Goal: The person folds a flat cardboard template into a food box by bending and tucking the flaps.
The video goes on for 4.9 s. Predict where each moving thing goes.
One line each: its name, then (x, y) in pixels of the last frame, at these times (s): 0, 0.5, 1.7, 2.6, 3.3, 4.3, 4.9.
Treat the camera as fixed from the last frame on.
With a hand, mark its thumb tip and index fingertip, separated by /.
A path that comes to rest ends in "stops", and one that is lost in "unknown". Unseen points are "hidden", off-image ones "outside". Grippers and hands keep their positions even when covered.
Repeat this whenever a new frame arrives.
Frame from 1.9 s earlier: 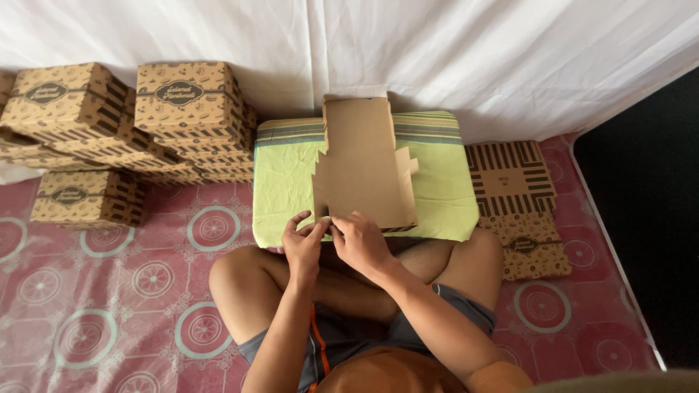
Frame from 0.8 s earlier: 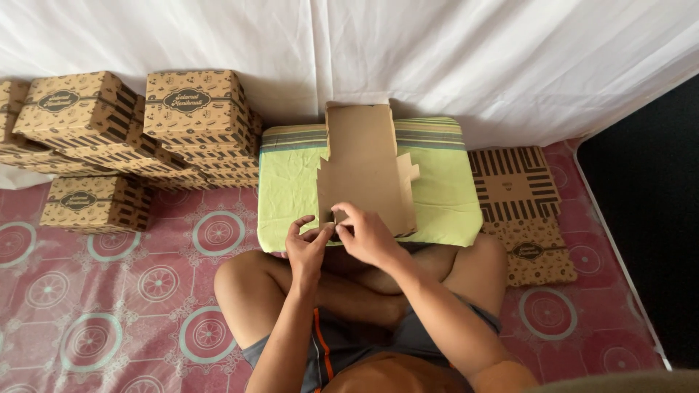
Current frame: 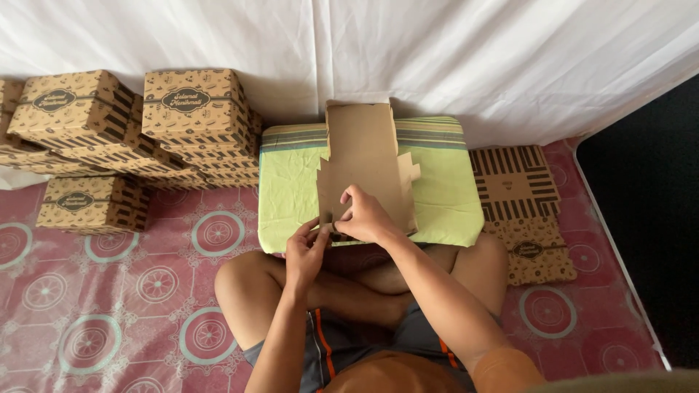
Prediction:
left hand: (324, 230)/(321, 220) (331, 230)/(321, 216) (328, 230)/(320, 217) (323, 222)/(318, 212) (342, 242)/(320, 215) (338, 241)/(333, 223) (328, 227)/(336, 232)
right hand: (335, 227)/(345, 205) (338, 225)/(346, 206) (335, 224)/(334, 220) (330, 228)/(335, 216) (333, 225)/(339, 212) (330, 227)/(339, 214) (338, 229)/(346, 215)

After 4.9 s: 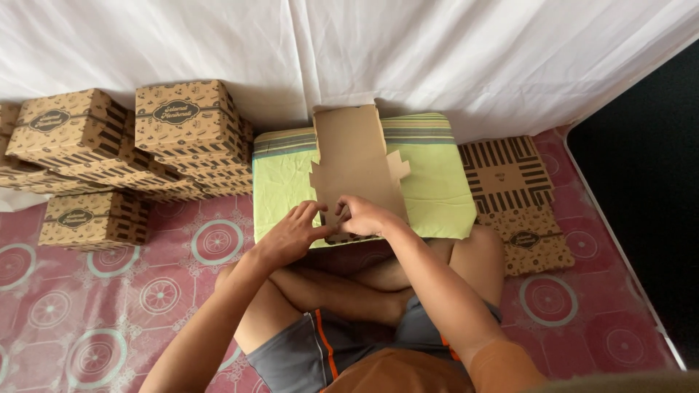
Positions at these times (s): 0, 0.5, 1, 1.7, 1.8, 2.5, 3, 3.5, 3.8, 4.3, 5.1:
left hand: (319, 229)/(326, 233) (333, 234)/(328, 229) (330, 228)/(334, 228) (327, 230)/(331, 233) (323, 232)/(329, 234) (324, 239)/(331, 227) (344, 240)/(331, 229) (341, 247)/(314, 218) (301, 194)/(298, 192) (323, 176)/(318, 174) (326, 189)/(323, 178)
right hand: (330, 230)/(338, 216) (332, 230)/(334, 227) (348, 221)/(348, 213) (402, 209)/(405, 202) (405, 207)/(409, 199) (403, 212)/(410, 196) (401, 226)/(404, 201) (401, 229)/(410, 197) (414, 170)/(416, 171) (393, 159)/(389, 163) (388, 174)/(383, 171)

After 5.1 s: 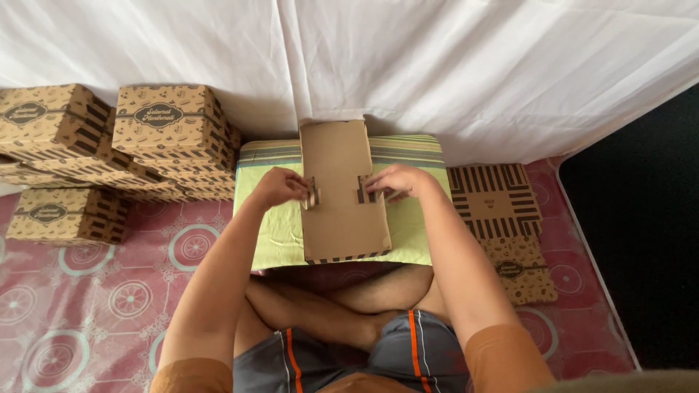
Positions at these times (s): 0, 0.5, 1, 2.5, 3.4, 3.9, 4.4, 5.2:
brown cardboard food box template: (340, 190) (341, 184) (341, 186) (344, 196) (342, 205) (342, 205) (342, 208) (345, 236)
left hand: (307, 198)/(306, 187) (307, 202)/(296, 182) (312, 196)/(301, 166) (320, 220)/(311, 184) (300, 209)/(312, 183) (319, 207)/(303, 194) (308, 216)/(303, 201) (311, 225)/(314, 224)
right hand: (370, 189)/(366, 185) (369, 197)/(381, 176) (372, 185)/(375, 172) (370, 212)/(372, 183) (375, 209)/(373, 196) (369, 197)/(372, 193) (370, 218)/(379, 189) (371, 231)/(381, 210)

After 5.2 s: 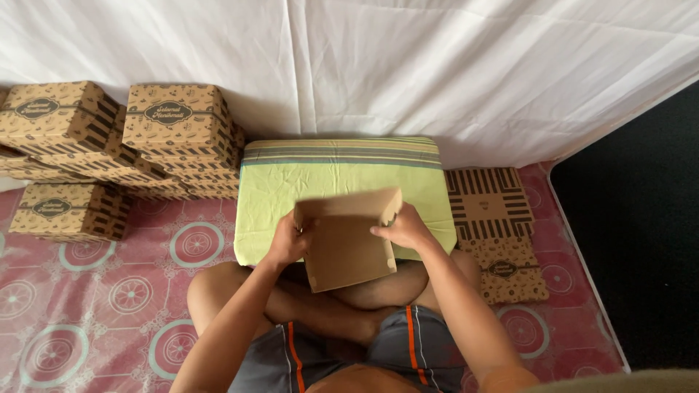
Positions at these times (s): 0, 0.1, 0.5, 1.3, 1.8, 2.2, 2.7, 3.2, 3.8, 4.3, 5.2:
brown cardboard food box template: (347, 235) (348, 243) (344, 237) (342, 242) (340, 220) (338, 213) (338, 216) (337, 225) (331, 230) (333, 238) (335, 229)
left hand: (314, 224)/(318, 223) (313, 220)/(324, 214) (304, 225)/(318, 217) (304, 225)/(317, 220) (314, 219)/(290, 201) (382, 223)/(367, 220) (378, 228)/(373, 226) (378, 232)/(373, 234) (376, 229)/(371, 226) stops
right hand: (372, 230)/(381, 210) (373, 227)/(380, 215) (373, 223)/(375, 209) (373, 232)/(371, 212) (372, 234)/(379, 220) (374, 235)/(381, 220) (379, 239)/(380, 215) (389, 229)/(391, 212) (381, 226)/(387, 213) stops

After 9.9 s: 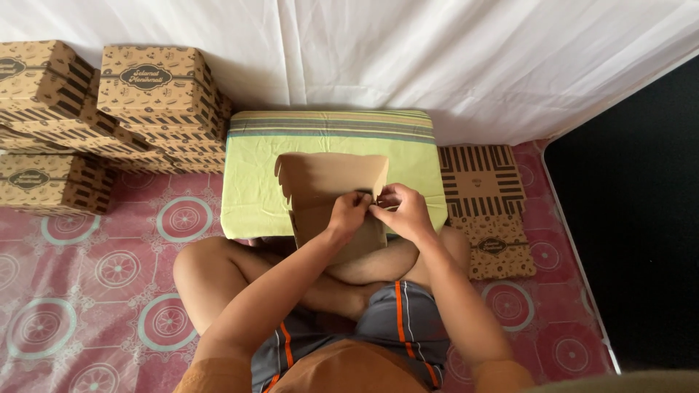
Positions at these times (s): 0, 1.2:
left hand: (368, 195)/(369, 200) (295, 234)/(262, 204)
right hand: (371, 210)/(380, 193) (372, 193)/(379, 197)

